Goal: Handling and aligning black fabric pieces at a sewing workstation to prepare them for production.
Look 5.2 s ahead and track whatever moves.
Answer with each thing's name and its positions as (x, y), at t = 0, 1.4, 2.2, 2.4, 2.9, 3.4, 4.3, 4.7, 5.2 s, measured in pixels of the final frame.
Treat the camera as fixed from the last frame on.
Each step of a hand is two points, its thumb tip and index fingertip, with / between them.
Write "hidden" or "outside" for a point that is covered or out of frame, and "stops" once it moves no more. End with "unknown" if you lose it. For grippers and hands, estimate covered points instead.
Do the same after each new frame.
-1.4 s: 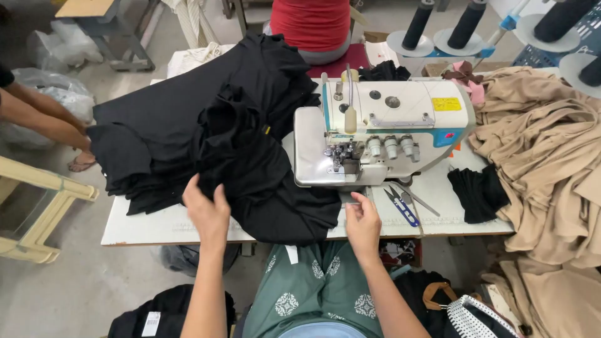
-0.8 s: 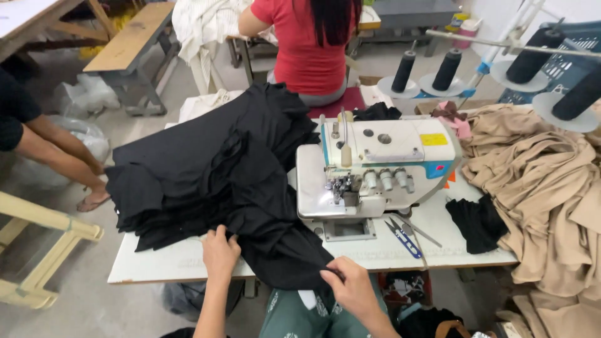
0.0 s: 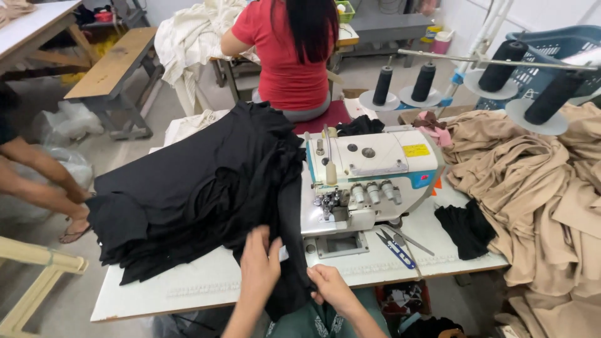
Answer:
black shirt with white label: (274, 235) (267, 229) (266, 228) (266, 228) (263, 228) (277, 239) (270, 227) (274, 232) (266, 225)
left hand: (276, 242)/(270, 233) (283, 264)/(283, 271) (298, 273)/(306, 258) (292, 277)/(295, 255) (292, 274)/(289, 259) (208, 228)/(206, 225) (271, 266)/(272, 249) (219, 235)/(227, 236) (276, 253)/(277, 251)
right hand: (308, 268)/(317, 281) (304, 287)/(312, 296) (304, 277)/(301, 272) (310, 273)/(308, 277) (310, 266)/(305, 266) (341, 239)/(335, 237) (317, 231)/(306, 237) (337, 218)/(328, 220) (330, 234)/(319, 233)

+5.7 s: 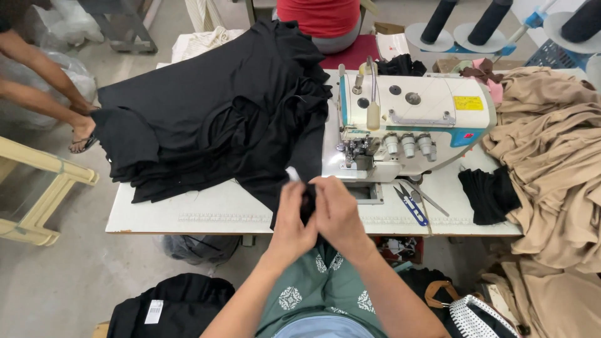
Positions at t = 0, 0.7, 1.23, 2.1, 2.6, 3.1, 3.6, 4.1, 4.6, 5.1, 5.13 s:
black shirt with white label: (286, 160) (289, 174) stops
black fabric neckband: hidden hidden hidden hidden hidden (399, 269) (356, 252) (312, 250) (314, 237) (335, 239) (333, 241)
left hand: (316, 207)/(308, 185) (276, 196)/(274, 195) (317, 207)/(312, 199) (333, 247)/(335, 247) unknown
right hand: (322, 186)/(311, 184) (328, 195)/(332, 197) (411, 309)/(409, 314) (408, 305)/(410, 309) unknown

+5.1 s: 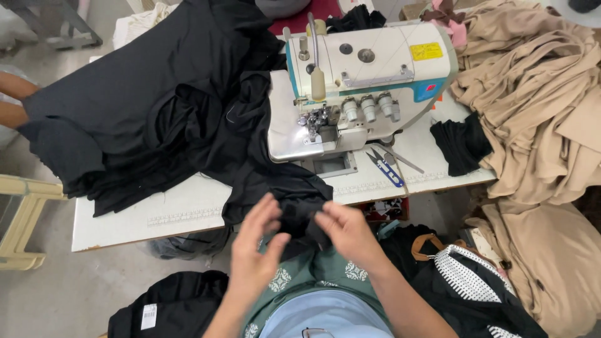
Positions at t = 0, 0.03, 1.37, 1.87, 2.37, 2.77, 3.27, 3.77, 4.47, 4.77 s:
black shirt with white label: (254, 167) (254, 167) (254, 167) (254, 167) (254, 167) (254, 167) (254, 167) (254, 167) (246, 159) (243, 153)
black fabric neckband: (299, 230) (296, 233) hidden hidden hidden (325, 283) (293, 242) (292, 242) (286, 230) (287, 223)
right hand: (317, 218)/(318, 226) (312, 231)/(319, 239) unknown

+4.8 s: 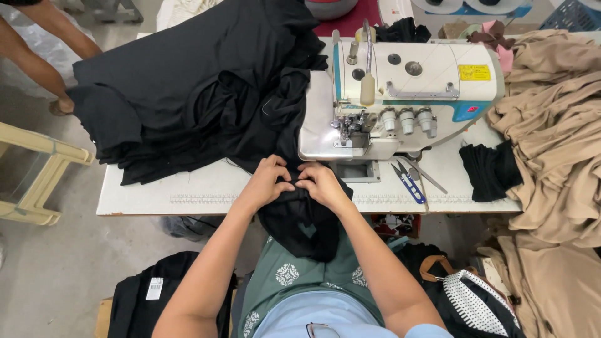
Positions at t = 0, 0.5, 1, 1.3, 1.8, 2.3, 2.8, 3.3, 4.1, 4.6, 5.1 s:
black shirt with white label: (272, 146) (273, 146) (282, 141) (287, 133) (285, 131) (286, 131) (286, 131) (287, 139) (300, 141) (299, 195) (304, 199)
black fabric neckband: (305, 221) (310, 222) (330, 200) (340, 181) (345, 172) (345, 173) (345, 175) (355, 177) hidden hidden hidden
left hand: (292, 188)/(288, 181) (295, 195)/(294, 189) (319, 165)/(319, 164) (335, 144)/(335, 148) (338, 139)/(341, 143) (335, 139)/(341, 145) (341, 142)/(342, 145) (349, 144)/(351, 146) (362, 158)/(358, 160) (340, 150)/(333, 151) (345, 155)/(344, 155)
right hand: (297, 183)/(298, 179) (300, 199)/(303, 191) (332, 166)/(330, 165) (351, 149)/(348, 147) (354, 143)/(351, 141) (353, 143)/(350, 142) (353, 144)/(352, 143) (362, 145)/(361, 144) (375, 163)/(374, 164) (352, 164)/(350, 158) (356, 164)/(353, 172)

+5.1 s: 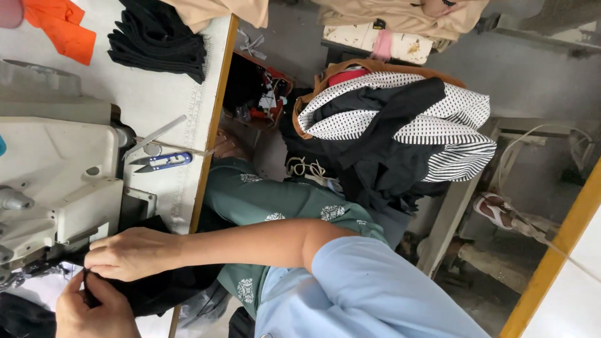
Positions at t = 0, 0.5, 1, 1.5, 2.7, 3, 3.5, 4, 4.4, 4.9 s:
black shirt with white label: (155, 291) (155, 291) (154, 293) (138, 303) outside outside outside outside outside outside
black fabric neckband: hidden hidden hidden hidden (132, 329) (136, 326) (147, 324) (156, 320) (167, 310) (163, 314)
left hand: (83, 273)/(82, 274) (83, 270)/(80, 274) (76, 282)/(77, 284) (107, 288)/(99, 291) outside/(106, 333) (113, 326)/(103, 325) (122, 320)/(115, 318) (130, 318)/(125, 312) (143, 301)/(139, 299) (144, 305)/(141, 299)
right hand: (94, 267)/(109, 266) (91, 265)/(106, 265) (88, 272)/(105, 269) (119, 273)/(117, 281) (117, 296)/(120, 298) (114, 310)/(115, 312) (120, 311)/(117, 315) (129, 308)/(127, 313) (138, 307)/(132, 303) (137, 313)/(127, 316)

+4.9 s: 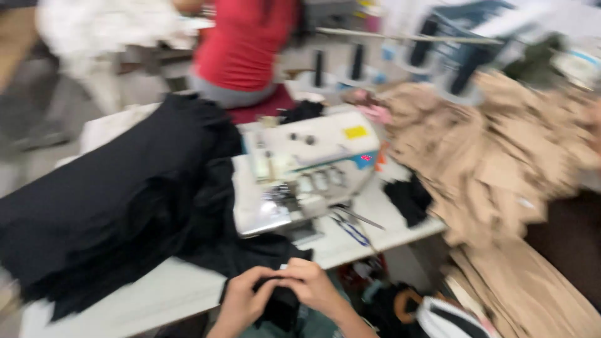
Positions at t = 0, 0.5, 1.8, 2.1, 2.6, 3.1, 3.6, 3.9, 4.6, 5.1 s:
black shirt with white label: (225, 249) (225, 241) (225, 242) (223, 244) (224, 241) (224, 242) (221, 244) (219, 242) (230, 234) (233, 230)
black fabric neckband: (280, 300) (276, 297) (281, 289) (280, 292) (279, 290) (284, 286) (271, 287) (254, 284) (270, 239) (271, 237)
left hand: (274, 280)/(276, 275) (271, 281)/(273, 278) (275, 289)/(267, 288) (264, 287)/(267, 285) (253, 281)/(262, 279) (272, 279)/(268, 276) (250, 280)/(246, 274) (222, 273)/(227, 268) (255, 191)/(252, 185) (254, 190)/(253, 184)
right hand: (279, 280)/(272, 273) (278, 280)/(274, 277) (290, 263)/(286, 258) (288, 262)/(285, 259) (293, 258)/(289, 254) (292, 256)/(287, 253) (283, 260)/(281, 257) (265, 267)/(262, 265) (276, 219)/(280, 217) (279, 218)/(281, 215)

